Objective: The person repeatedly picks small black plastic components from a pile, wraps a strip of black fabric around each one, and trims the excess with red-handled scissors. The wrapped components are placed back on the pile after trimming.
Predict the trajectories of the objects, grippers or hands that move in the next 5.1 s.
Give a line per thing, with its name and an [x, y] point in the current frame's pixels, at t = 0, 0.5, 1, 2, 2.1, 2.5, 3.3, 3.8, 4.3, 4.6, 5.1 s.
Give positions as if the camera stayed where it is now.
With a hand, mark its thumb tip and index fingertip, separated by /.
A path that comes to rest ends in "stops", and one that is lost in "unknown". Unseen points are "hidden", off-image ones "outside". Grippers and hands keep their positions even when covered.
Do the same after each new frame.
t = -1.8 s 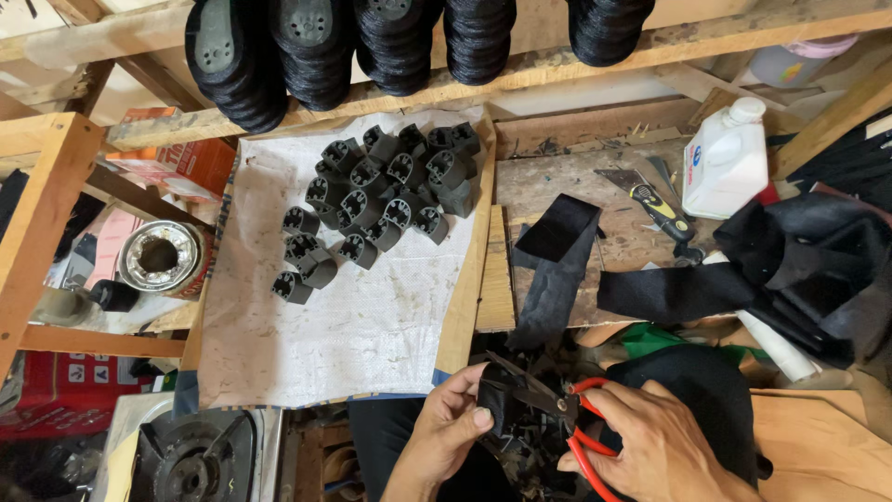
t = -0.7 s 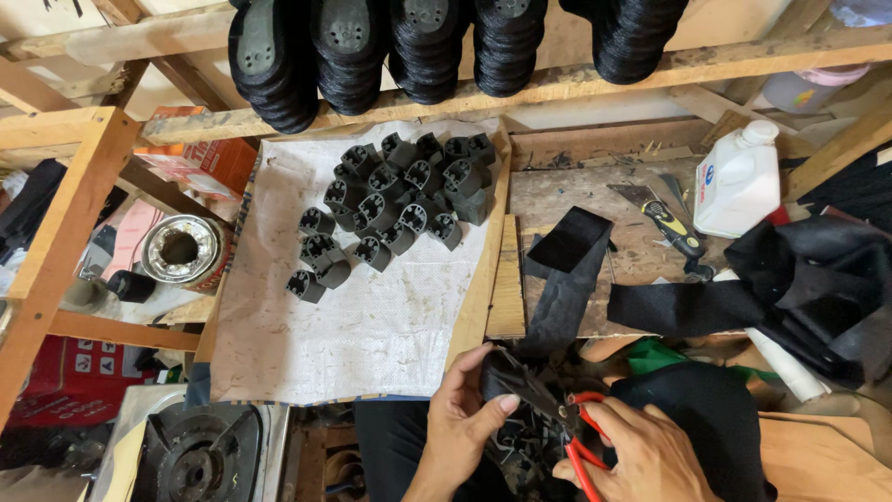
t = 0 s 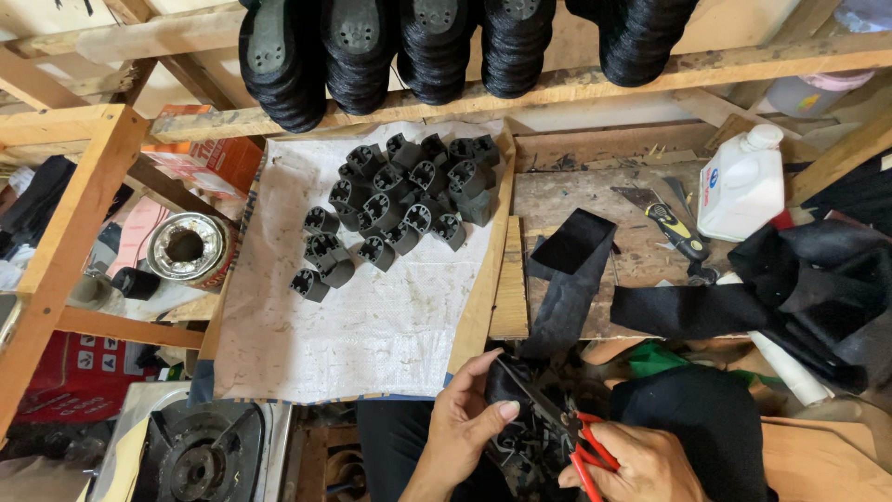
red-handled scissors: [569, 424] [585, 412] [586, 425] [574, 362] [574, 362] [590, 400] [582, 425] [592, 434] [587, 431] [589, 435] [595, 442]
fabric-wrapped black plastic heel: [505, 383] [493, 372] [498, 389] [539, 420] [540, 419] [504, 388] [513, 392] [512, 393] [512, 396] [509, 398] [501, 398]
left hand: [516, 407]/[504, 356] [497, 394]/[485, 348] [507, 413]/[495, 357] [564, 442]/[556, 388] [552, 435]/[553, 397] [530, 405]/[512, 360] [538, 408]/[508, 360] [535, 412]/[514, 361] [536, 413]/[525, 372] [535, 413]/[521, 372] [510, 405]/[511, 369]
right hand: [566, 473]/[568, 414] [583, 457]/[598, 411] [596, 460]/[600, 415] [564, 410]/[569, 374] [569, 409]/[570, 378] [581, 445]/[606, 391] [579, 471]/[597, 417] [593, 476]/[597, 428] [588, 477]/[597, 418] [584, 483]/[594, 425] [598, 489]/[599, 435]

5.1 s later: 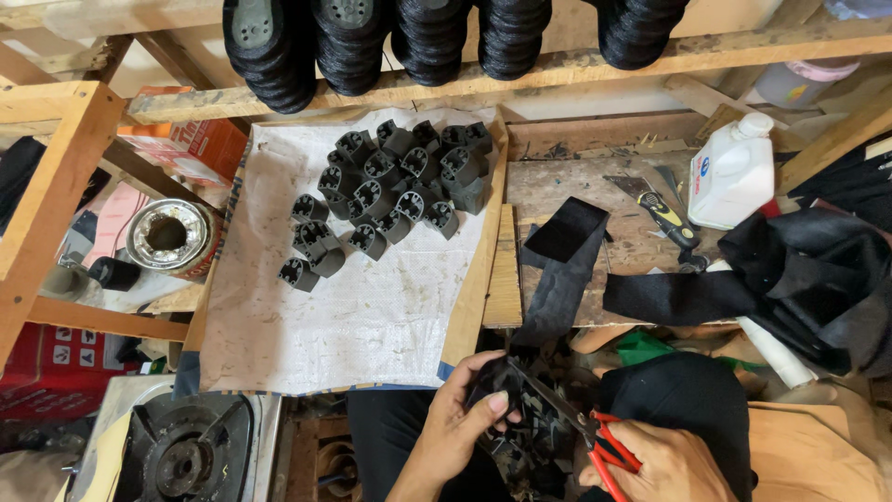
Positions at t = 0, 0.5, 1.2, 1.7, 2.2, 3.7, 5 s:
red-handled scissors: [587, 428] [581, 420] [582, 421] [588, 426] [588, 424] [619, 287] [600, 259]
fabric-wrapped black plastic heel: [495, 386] [503, 397] [509, 401] [508, 402] [504, 401] [499, 375] [531, 400]
left hand: [504, 393]/[504, 357] [517, 411]/[520, 375] [523, 413]/[526, 377] [520, 411]/[527, 376] [514, 405]/[527, 377] [475, 358]/[509, 347] [510, 356]/[536, 330]
right hand: [590, 474]/[590, 421] [582, 467]/[582, 408] [578, 473]/[587, 407] [594, 481]/[599, 415] [591, 478]/[594, 416] [628, 317]/[659, 314] [542, 375]/[520, 365]

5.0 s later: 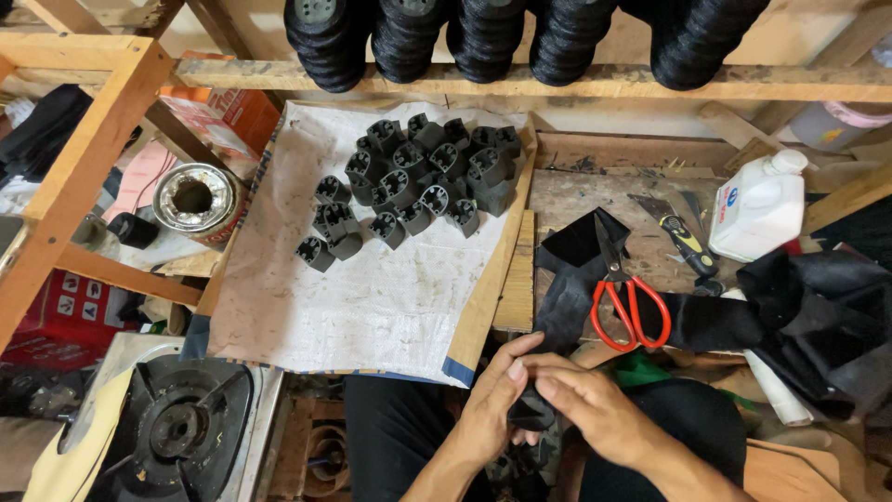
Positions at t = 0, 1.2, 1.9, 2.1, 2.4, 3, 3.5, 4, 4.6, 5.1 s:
fabric-wrapped black plastic heel: [531, 406] [536, 377] [536, 385] [544, 386] [549, 379] [542, 375] [529, 370] [534, 371] [543, 381] [723, 441]
left hand: [516, 360]/[543, 338] [513, 375]/[522, 338] [542, 391]/[534, 363] [555, 414]/[543, 360] [552, 398]/[543, 353] [551, 401]/[528, 334] [529, 367]/[521, 373] [536, 371]/[517, 389] [534, 374]/[534, 379] outside/[681, 482]
right hand: [544, 383]/[522, 370] [576, 372]/[542, 348] [559, 377]/[536, 359] [567, 377]/[548, 357] [575, 364]/[551, 356] [579, 356]/[546, 341] [561, 368]/[529, 359] [554, 380]/[545, 349] [562, 383]/[548, 357] [753, 439]/[737, 419]

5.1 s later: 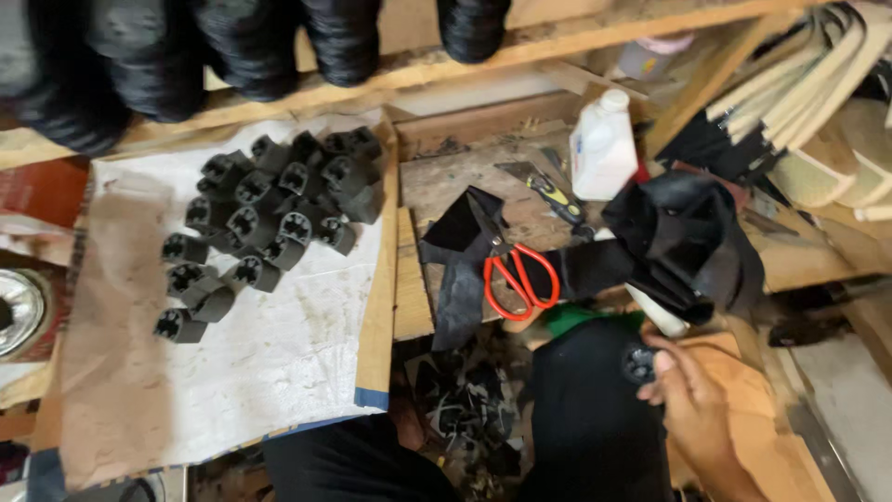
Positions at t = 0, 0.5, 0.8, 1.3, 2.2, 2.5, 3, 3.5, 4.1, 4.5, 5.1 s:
red-handled scissors: [502, 248] [502, 248] [502, 248] [498, 255] [416, 358] [416, 358] [416, 358] [416, 358] [490, 264] [504, 273] [513, 385]
fabric-wrapped black plastic heel: [640, 364] [709, 478] hidden hidden hidden hidden hidden hidden hidden hidden hidden
black fabric strip: [463, 262] [463, 262] [463, 262] [463, 262] [463, 269] [474, 222] [476, 259] [475, 342] [426, 370] [416, 371] [434, 365]
right hand: [660, 355]/[646, 340] [682, 464]/[699, 437] [682, 403]/[694, 394] [502, 305]/[502, 291] [459, 235]/[463, 232] [490, 167]/[492, 163] [514, 225]/[506, 223] [492, 345]/[485, 347] [522, 292]/[531, 259] [554, 301]/[540, 278] [551, 413]/[535, 391]

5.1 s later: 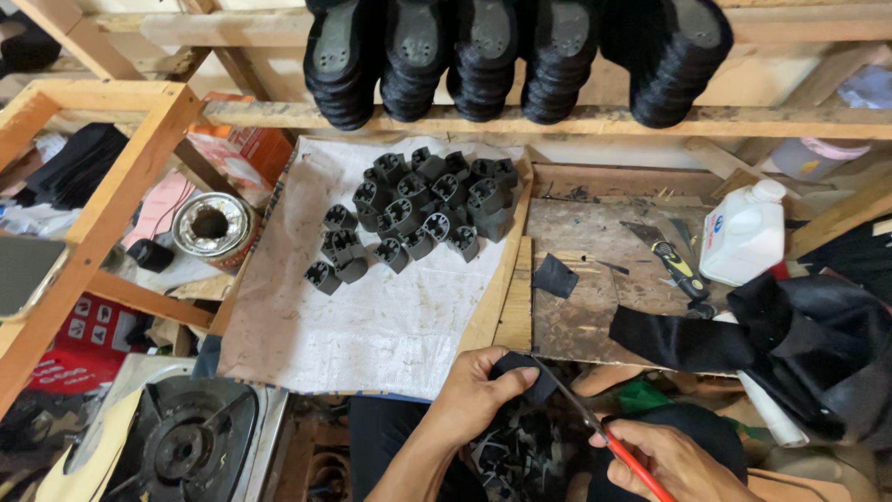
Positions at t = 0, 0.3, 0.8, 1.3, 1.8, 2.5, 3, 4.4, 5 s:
red-handled scissors: [595, 424] [590, 421] [595, 426] [589, 424] [622, 309] [616, 305] stops
black fabric strip: [524, 378] [524, 382] [525, 385] [531, 391] [539, 375] hidden hidden [594, 425] [595, 424]
black plastic heel block: [340, 247] [340, 247] [340, 247] [340, 247] [340, 247] [350, 243] [346, 244] [540, 391] [546, 392]
left hand: [531, 375]/[533, 381] [533, 379]/[537, 381] [532, 386]/[538, 385] [537, 393]/[539, 396] [542, 370]/[547, 368] [383, 262]/[348, 223] [370, 253]/[358, 229] [531, 384]/[542, 360] [538, 389]/[547, 363]
right hand: [612, 477]/[599, 450] [615, 476]/[603, 456] [623, 469]/[611, 464] [607, 473]/[598, 461] [626, 338]/[654, 333] [596, 389]/[604, 391] [588, 393]/[586, 378] [576, 393]/[584, 399] [582, 395]/[588, 400]

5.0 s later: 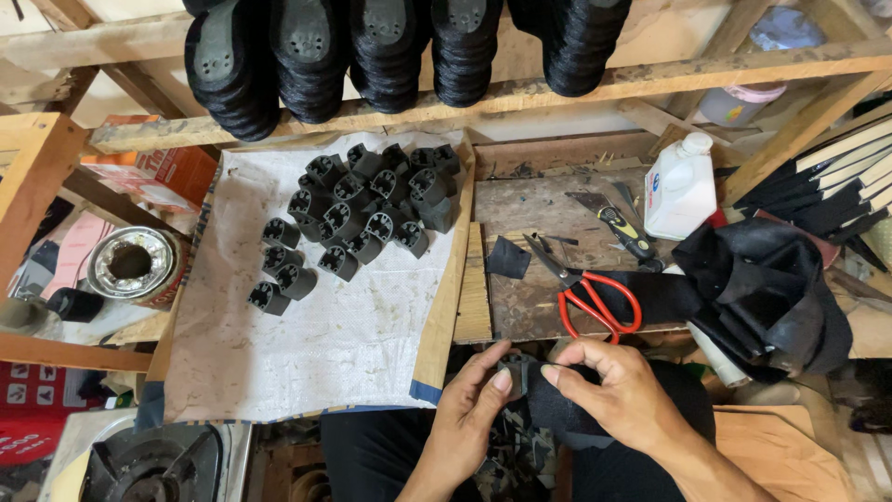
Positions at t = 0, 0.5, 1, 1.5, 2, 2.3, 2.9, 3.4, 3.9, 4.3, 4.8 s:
black fabric strip: [564, 400] [561, 403] [557, 406] [557, 411] [553, 423] [551, 435] [553, 435] [549, 444] [539, 443] [547, 446] [539, 464]
black plastic heel block: [513, 378] [513, 381] [517, 384] [517, 394] [512, 399] [515, 409] [515, 407] [507, 426] [508, 427] [510, 416] [507, 443]
left hand: [505, 376]/[513, 347] [513, 382]/[517, 348] [536, 395]/[524, 358] [536, 401]/[525, 374] [520, 411]/[515, 372] [512, 426]/[511, 385] [527, 439]/[511, 385] [507, 450]/[508, 401] [503, 444]/[517, 390] [522, 447]/[506, 391] [501, 476]/[506, 405]
right hand: [549, 374]/[557, 377] [550, 375]/[557, 374] [553, 386]/[558, 381] [552, 390]/[558, 384] [559, 418]/[567, 400] [555, 416]/[563, 412] [539, 428]/[549, 413] [560, 422]/[564, 412] [542, 418]/[546, 417] [542, 434]/[546, 422] [550, 439]/[553, 431]

